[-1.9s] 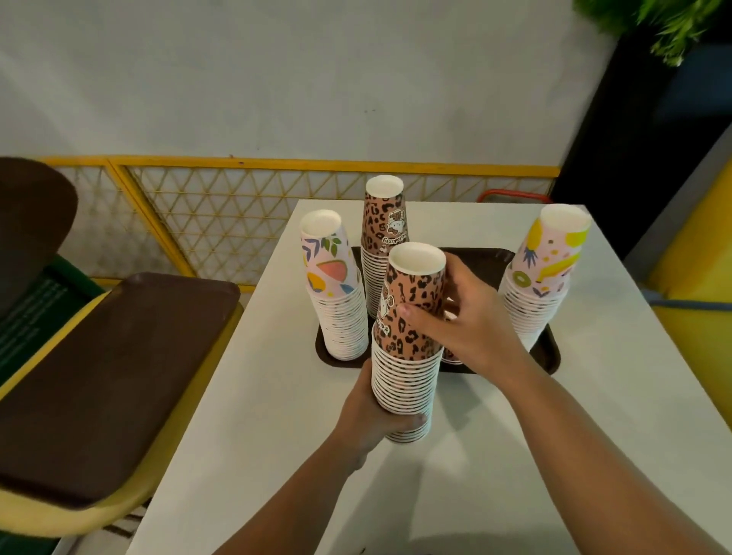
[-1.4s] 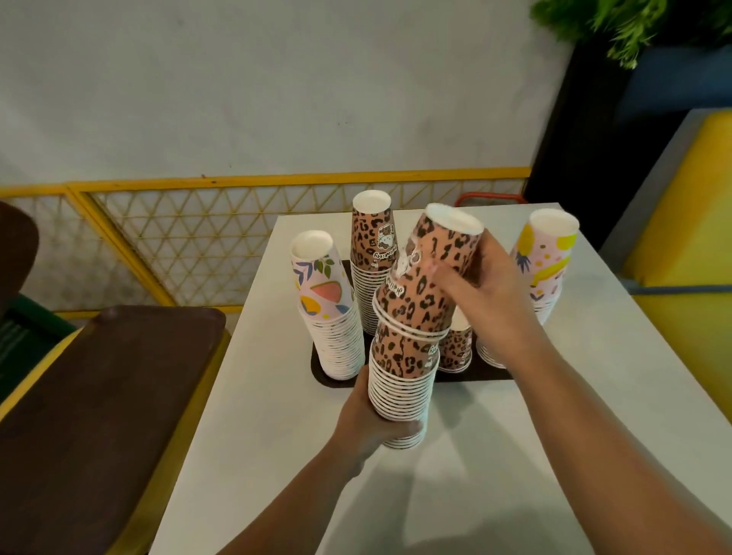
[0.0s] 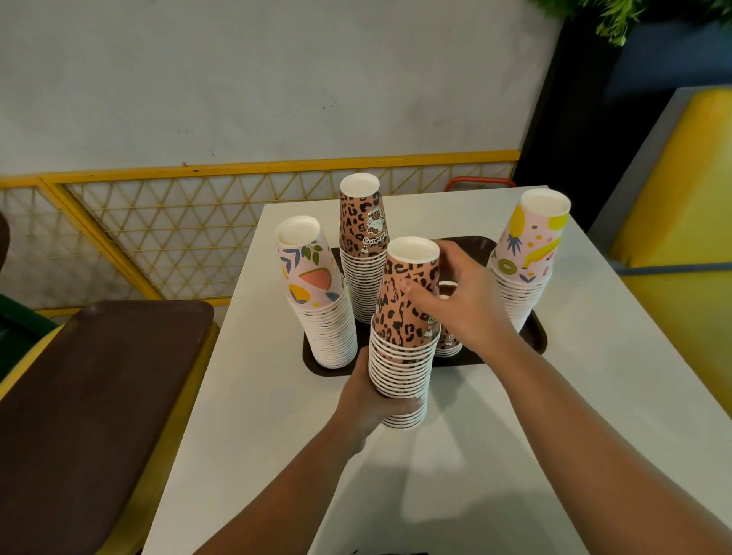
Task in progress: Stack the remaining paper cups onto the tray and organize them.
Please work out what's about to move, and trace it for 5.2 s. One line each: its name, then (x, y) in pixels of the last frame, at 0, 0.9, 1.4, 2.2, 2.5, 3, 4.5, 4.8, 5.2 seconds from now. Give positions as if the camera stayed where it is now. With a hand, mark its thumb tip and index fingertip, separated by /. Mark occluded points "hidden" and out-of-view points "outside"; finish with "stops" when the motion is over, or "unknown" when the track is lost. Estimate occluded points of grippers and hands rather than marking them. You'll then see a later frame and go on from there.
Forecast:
leopard-print paper cup stack: (405, 332) (386, 340) (392, 335) (402, 336) (400, 331) (392, 344) (391, 347) (392, 344) (393, 340)
left hand: (428, 411)/(393, 344) (414, 406)/(381, 344) (419, 401)/(383, 336) (427, 405)/(394, 340) (426, 401)/(392, 336) (417, 404)/(386, 344) (418, 398)/(387, 344) (421, 397)/(387, 338) (421, 393)/(389, 336)
right hand: (399, 282)/(413, 242) (461, 256)/(491, 225) (431, 279)/(464, 246) (390, 280)/(404, 246) (384, 285)/(401, 247) (475, 179)/(501, 160) (459, 196)/(489, 175) (434, 251)/(467, 224) (405, 272)/(432, 229)

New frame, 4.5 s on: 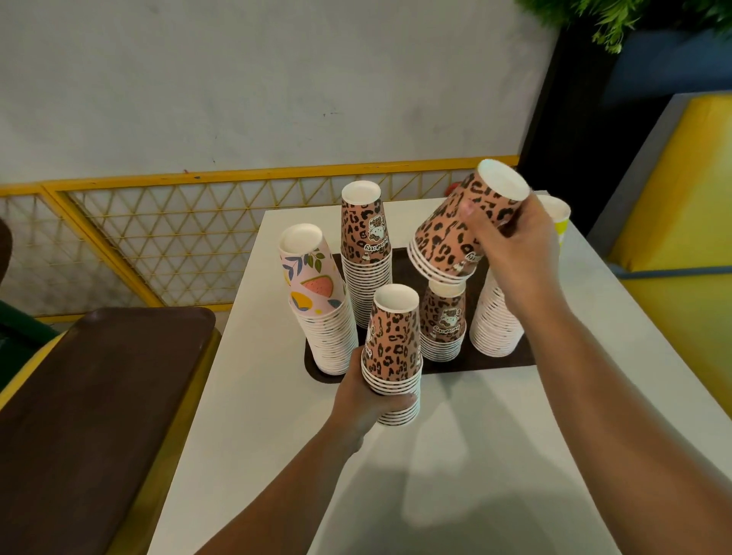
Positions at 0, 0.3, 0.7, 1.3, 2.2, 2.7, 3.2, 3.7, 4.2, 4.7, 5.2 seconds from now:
leopard-print paper cup stack: (393, 354) (394, 351) (395, 347) (402, 356) (396, 348) (405, 341) (402, 366) (395, 348) (401, 344) stops
left hand: (420, 405)/(389, 350) (424, 404)/(389, 345) (424, 400)/(391, 343) (428, 403)/(395, 346) (427, 397)/(392, 340) (438, 394)/(402, 337) (433, 399)/(398, 345) (428, 392)/(388, 339) (431, 383)/(397, 336) (434, 394)/(399, 339) (430, 393)/(395, 343)
right hand: (460, 204)/(489, 183) (435, 257)/(468, 231) (407, 279)/(433, 236) (397, 291)/(416, 254) (429, 255)/(470, 217) (385, 310)/(407, 274) (412, 245)/(438, 211) (443, 228)/(481, 202) (376, 330)/(404, 270) (391, 304)/(415, 265) (440, 193)/(485, 158)

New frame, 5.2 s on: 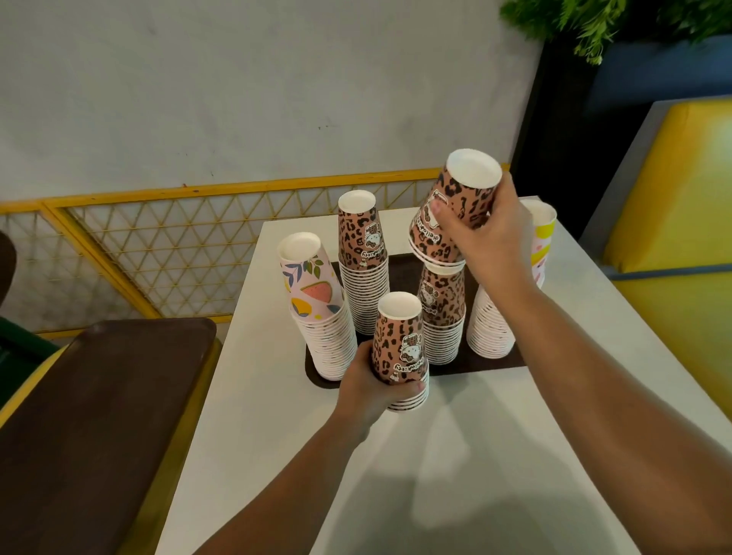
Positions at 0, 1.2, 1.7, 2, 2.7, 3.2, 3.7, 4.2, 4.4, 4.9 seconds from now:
leopard-print paper cup stack: (400, 349) (419, 333) (412, 339) (408, 336) (420, 315) (418, 329) (413, 321) (440, 217) (463, 168) (444, 256)
leopard-print paper cup stack: (443, 315) (443, 315) (443, 315) (440, 296) (448, 307) (448, 307) (448, 307) (448, 307) (448, 307) (443, 280)
left hand: (429, 393)/(393, 346) (448, 390)/(414, 332) (442, 388)/(405, 339) (436, 384)/(402, 337) (452, 377)/(409, 318) (444, 381)/(404, 331) (441, 373)/(402, 324) (461, 283)/(421, 221) (458, 249)/(397, 182) (424, 247)/(412, 236)
right hand: (431, 200)/(473, 166) (395, 312)/(425, 265) (430, 199)/(478, 167) (418, 259)/(457, 218) (391, 322)/(429, 266) (416, 216)/(466, 179) (421, 249)/(467, 206) (408, 262)/(443, 199) (422, 207)/(473, 157) (415, 279)/(453, 243)

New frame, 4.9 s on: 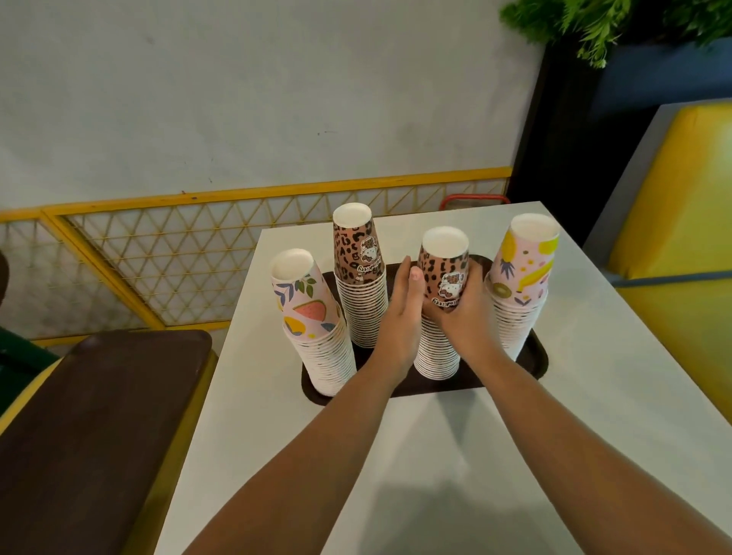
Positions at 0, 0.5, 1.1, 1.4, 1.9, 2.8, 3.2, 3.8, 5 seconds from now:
leopard-print paper cup stack: (439, 306) (439, 302) (409, 274) (402, 261) (404, 260) (404, 260) (404, 260) (407, 264) (386, 230)
tall leopard-print paper cup stack: (360, 275) (360, 275) (360, 275) (360, 275) (360, 275) (360, 275) (360, 275) (349, 261) (315, 236)
watermelon-print pink paper cup stack: (313, 323) (313, 323) (311, 320) (321, 315) (374, 309) (471, 276) stops
pineapple-print pink paper cup stack: (518, 287) (518, 287) (518, 287) (518, 287) (518, 287) (538, 273) stops
left hand: (420, 267)/(409, 250) (403, 302)/(383, 264) (346, 340)/(298, 296) (354, 338)/(308, 298) (405, 336)/(363, 288) (506, 297)/(456, 261) (424, 317)/(391, 297) (381, 310)/(331, 277) (343, 277)/(310, 252)
right hand: (412, 295)/(452, 256) (411, 339)/(463, 284) (388, 311)/(427, 266) (381, 301)/(417, 256) (484, 275)/(537, 249) (501, 293)/(548, 249) (521, 289)/(565, 262) (385, 327)/(424, 295) (371, 279)/(398, 252)

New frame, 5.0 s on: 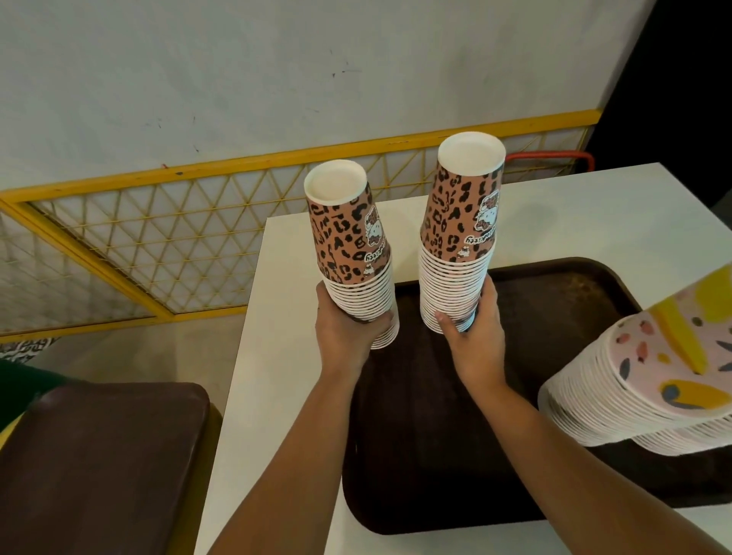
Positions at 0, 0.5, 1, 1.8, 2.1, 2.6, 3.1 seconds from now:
watermelon-print pink paper cup stack: (646, 372) (646, 372) (646, 372) (570, 264) (550, 230) (542, 217) (543, 218)
pineapple-print pink paper cup stack: (692, 435) (692, 435) (692, 435) (677, 262) (636, 218) (620, 203) (622, 205)
left hand: (395, 313)/(342, 273) (393, 319)/(321, 294) (609, 434)/(525, 339) (594, 331)/(528, 275) (574, 289)/(512, 245) (562, 277)/(500, 233) (563, 278)/(501, 233)
right hand: (435, 310)/(474, 268) (446, 348)/(487, 301) outside (608, 340)/(664, 291) (578, 291)/(624, 247) (581, 278)/(625, 229) (573, 286)/(621, 239)

